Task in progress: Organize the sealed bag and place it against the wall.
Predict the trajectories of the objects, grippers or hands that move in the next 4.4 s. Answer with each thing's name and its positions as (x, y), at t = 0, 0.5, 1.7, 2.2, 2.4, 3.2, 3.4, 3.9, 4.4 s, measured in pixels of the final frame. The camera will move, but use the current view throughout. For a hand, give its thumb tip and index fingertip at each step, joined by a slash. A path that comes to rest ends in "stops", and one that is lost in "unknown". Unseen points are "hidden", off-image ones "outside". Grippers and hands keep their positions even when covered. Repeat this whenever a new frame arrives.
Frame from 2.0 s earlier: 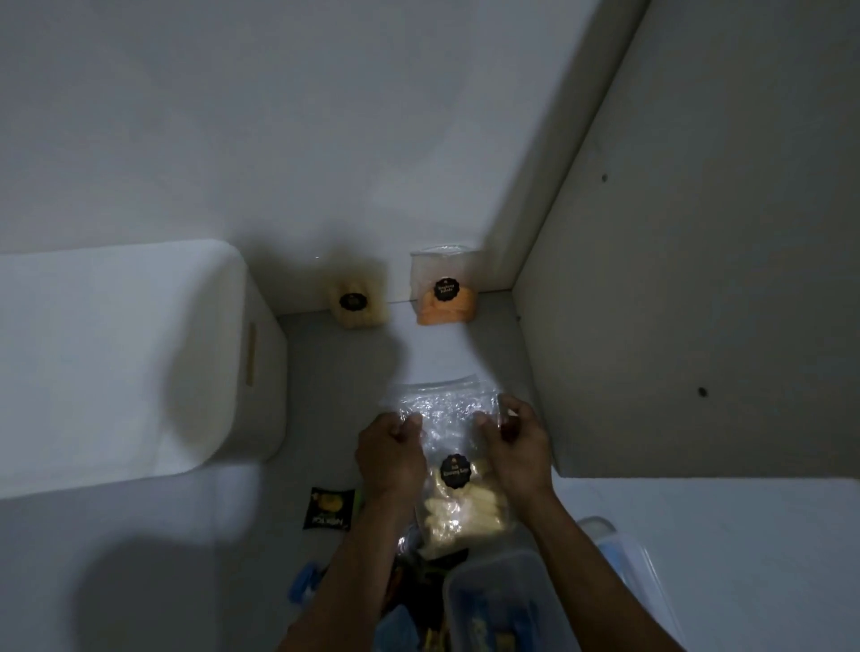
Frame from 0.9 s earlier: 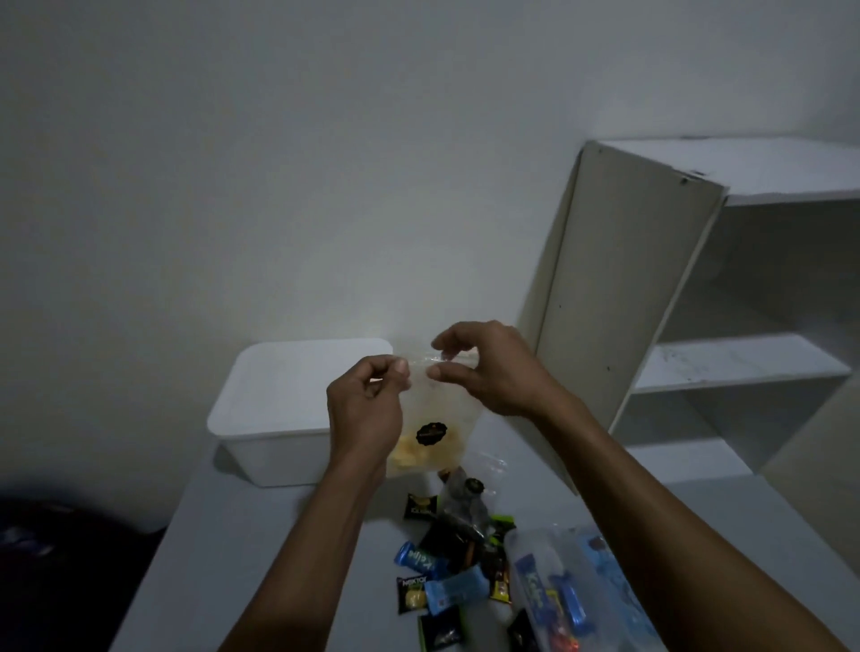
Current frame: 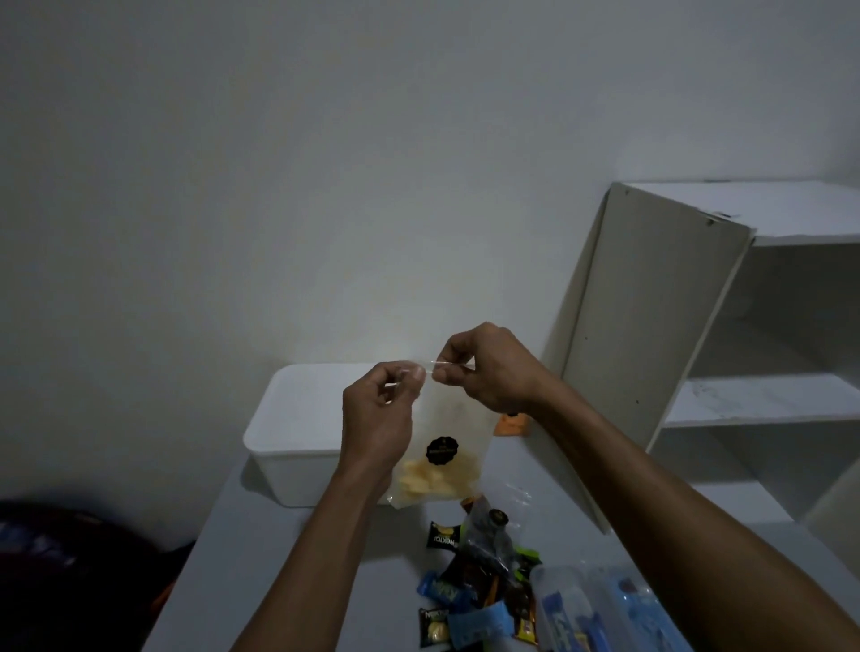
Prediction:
large clear zip bag of yellow snacks: (442, 437) (431, 419) (432, 418) (443, 412) (448, 411) (455, 414) (454, 416) (455, 418) (462, 416)
left hand: (416, 367)/(422, 371) (420, 365)/(420, 366) (411, 363)/(410, 363) (419, 361)/(418, 359) (417, 360)/(418, 360) (423, 358)/(427, 359) (425, 357)/(429, 361) (431, 359)/(436, 364) (445, 346)/(445, 369)
right hand: (431, 371)/(437, 374) (438, 364)/(445, 366) (473, 360)/(477, 367) (487, 354)/(491, 360) (490, 352)/(496, 360) (473, 351)/(481, 362) (467, 356)/(473, 366) (465, 341)/(474, 369) (458, 357)/(464, 374)

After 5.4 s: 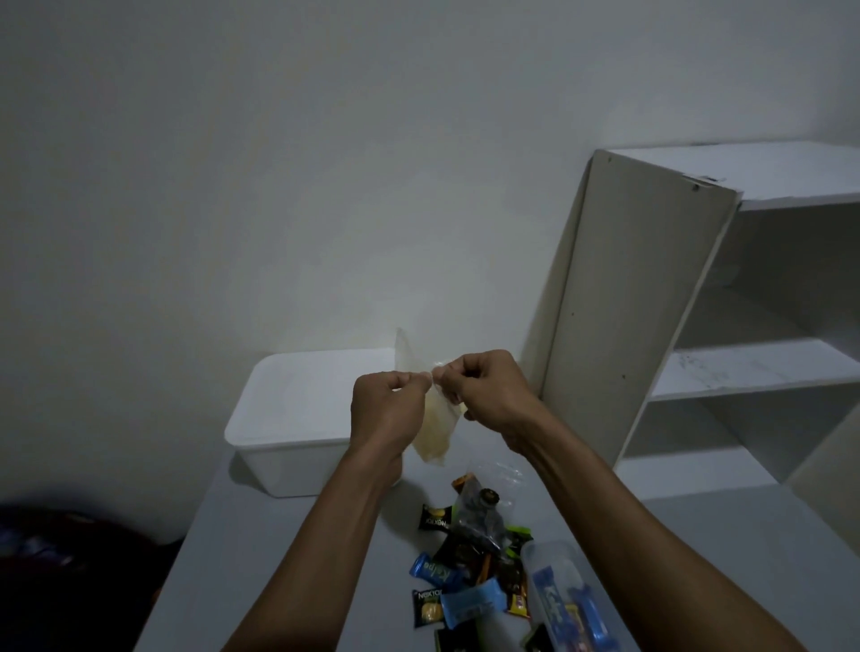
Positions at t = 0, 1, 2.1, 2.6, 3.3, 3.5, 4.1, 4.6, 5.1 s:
large clear zip bag of yellow snacks: (435, 414) (419, 436) (470, 402) (452, 405) (461, 410) stops
large clear zip bag of dark snacks: (485, 503) (485, 503) (485, 503) (485, 503) (485, 503) (489, 501) (480, 461) (463, 427) (441, 423)
left hand: (424, 372)/(430, 382) (390, 373)/(396, 377) (443, 363)/(452, 361) (433, 366)/(431, 368) (472, 451)/(457, 452) (475, 472)/(464, 467) (458, 444)/(459, 452) (420, 388)/(425, 389) (410, 368)/(416, 371)
right hand: (436, 367)/(439, 388) (474, 378)/(474, 392) (503, 359)/(502, 367) (480, 361)/(479, 369) (518, 459)/(520, 451) (515, 475)/(525, 462) (505, 435)/(505, 436) (489, 376)/(488, 378) (439, 368)/(441, 356)

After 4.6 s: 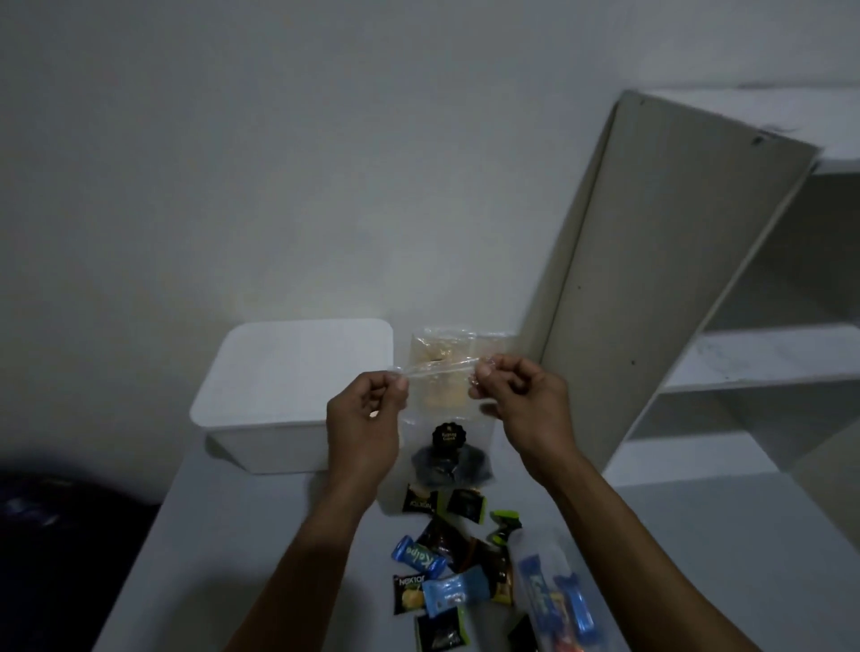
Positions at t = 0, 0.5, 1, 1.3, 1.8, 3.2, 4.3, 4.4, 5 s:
large clear zip bag of dark snacks: (449, 428) (419, 435) (428, 428) (427, 431) (421, 421) (412, 401) (405, 432) (408, 430) (384, 422)
left hand: (400, 378)/(406, 380) (384, 363)/(391, 367) (394, 347)/(402, 350) (388, 346)/(395, 349) (390, 341)/(396, 347) (372, 323)/(377, 328) (382, 320)/(365, 331) (387, 325)/(382, 351) (372, 343)/(383, 365)
right hand: (481, 366)/(480, 368) (420, 365)/(423, 349) (405, 343)/(417, 351) (422, 346)/(430, 350) (438, 344)/(448, 351) (437, 321)/(446, 335) (418, 341)/(433, 364) (413, 344)/(426, 369) (391, 338)/(396, 365)

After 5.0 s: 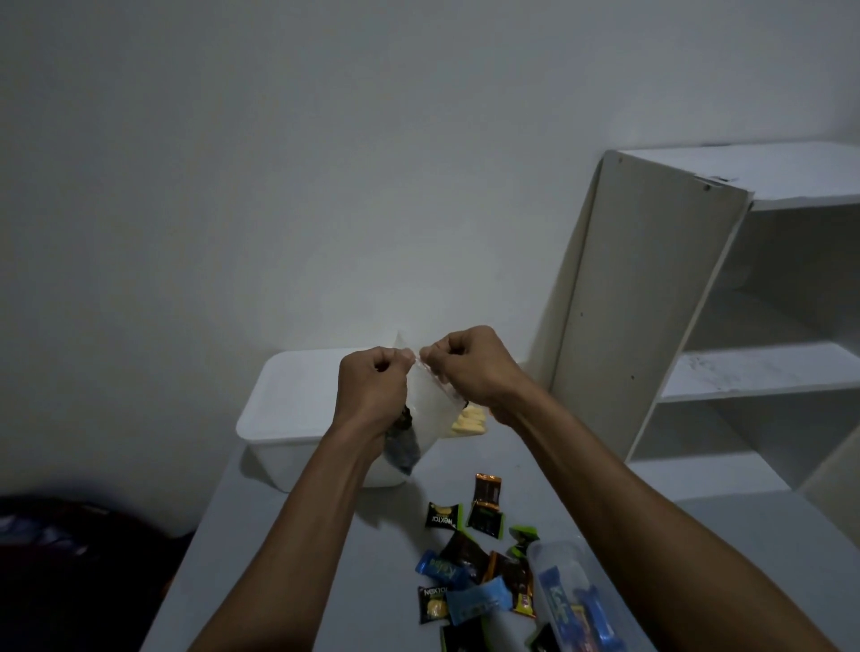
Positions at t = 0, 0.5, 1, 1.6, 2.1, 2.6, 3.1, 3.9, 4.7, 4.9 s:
large clear zip bag of dark snacks: (419, 411) (433, 422) (430, 427) (453, 456) (503, 450) (525, 396) (518, 394) stops
left hand: (407, 350)/(416, 368) (423, 374)/(424, 392) (421, 388)/(426, 398) (420, 399)/(422, 401) (471, 408)/(469, 405) (503, 368)/(502, 369) (499, 363)/(499, 363) (499, 362)/(483, 365) (296, 426)/(288, 417) (270, 422)/(250, 414)
right hand: (423, 346)/(427, 368) (436, 369)/(436, 389) (447, 395)/(449, 414) (499, 411)/(500, 415) (539, 404)/(537, 414) (552, 364)/(551, 371) (545, 366)/(540, 368) (540, 369)/(545, 366) (388, 421)/(399, 409) (381, 410)/(402, 394)

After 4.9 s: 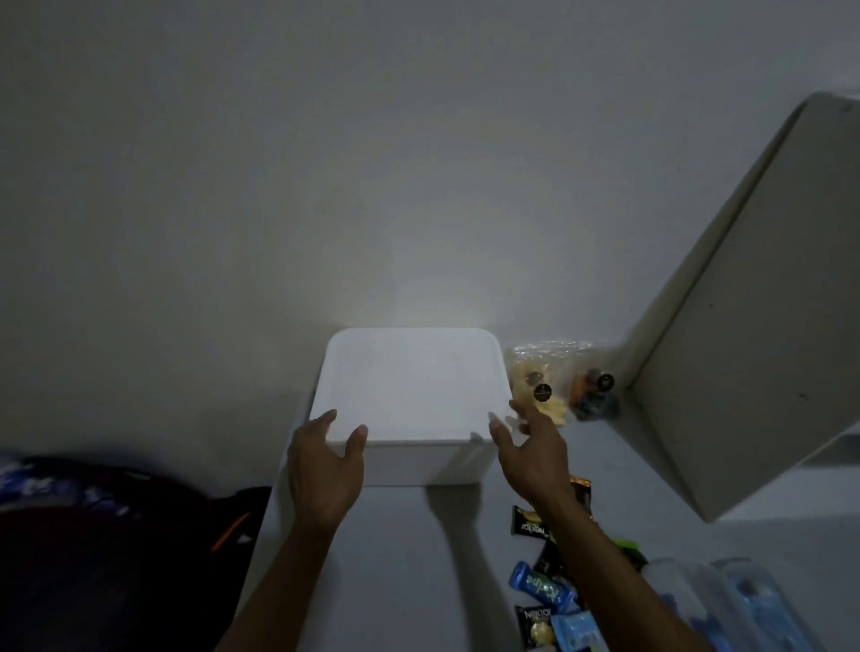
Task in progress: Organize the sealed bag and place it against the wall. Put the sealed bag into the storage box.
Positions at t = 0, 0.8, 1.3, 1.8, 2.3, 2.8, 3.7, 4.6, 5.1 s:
large clear zip bag of yellow snacks: (542, 386) (542, 386) (542, 386) (542, 386) (542, 386) (542, 386) (542, 386) (542, 386) (568, 390)
white storage box lid: (413, 383) (414, 380) (385, 435) (375, 619) (390, 612) (391, 613) (417, 534) stops
left hand: (364, 430)/(334, 416) (366, 397)/(324, 377) (320, 482)/(271, 441) outside/(261, 628) outside/(292, 616) outside/(294, 624) (577, 464)/(544, 433) (545, 368)/(515, 355) (556, 360)/(549, 360)
right hand: (495, 421)/(512, 399) (473, 387)/(497, 369) (463, 465)/(496, 432) outside/(484, 619) (453, 648)/(486, 614) outside/(480, 617) (619, 471)/(622, 457) (623, 361)/(640, 348) (636, 363)/(642, 364)

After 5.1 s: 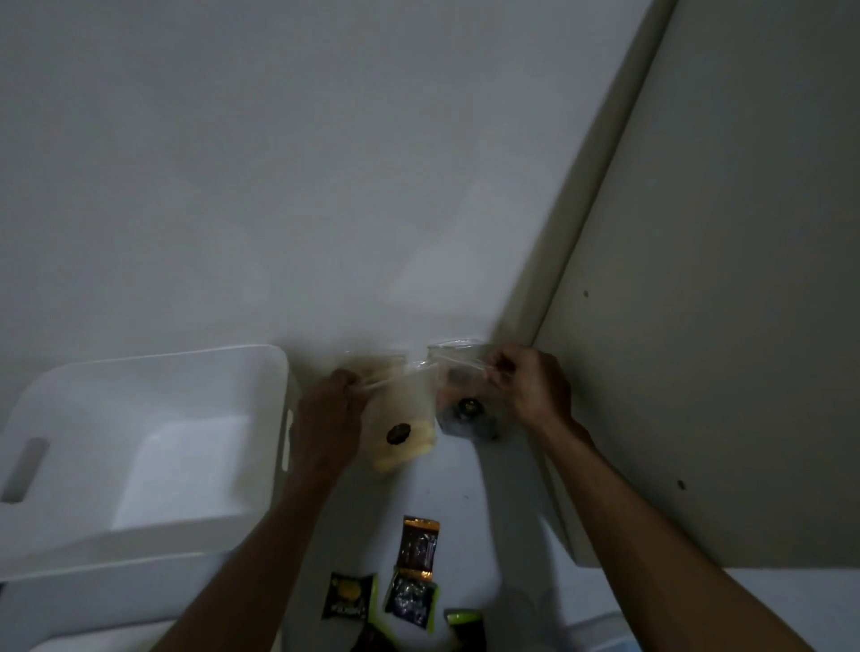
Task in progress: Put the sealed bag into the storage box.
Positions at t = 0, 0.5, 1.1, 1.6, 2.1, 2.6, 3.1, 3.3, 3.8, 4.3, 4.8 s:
large clear zip bag of yellow snacks: (396, 421) (386, 409) (58, 382) (34, 404) (209, 419) (239, 419) (247, 407) stops
large clear zip bag of dark snacks: (469, 399) (479, 398) (239, 391) (75, 438) (228, 437) (256, 429) stops
left hand: (369, 385)/(362, 384) (357, 377)/(357, 387) outside outside (151, 371)/(159, 374) (205, 367)/(206, 365) (154, 375)/(148, 361) (123, 396)/(120, 377) (326, 424)/(311, 401) (366, 378)/(335, 372) (372, 381)/(354, 377)
right hand: (492, 374)/(500, 377) (497, 372)/(498, 375) (203, 269)/(177, 282) outside/(13, 388) (201, 408)/(216, 403) (238, 396)/(249, 392) (243, 402)/(269, 366) (256, 427)/(285, 390) (436, 424)/(466, 394) (483, 374)/(498, 360) (477, 377)/(498, 358)

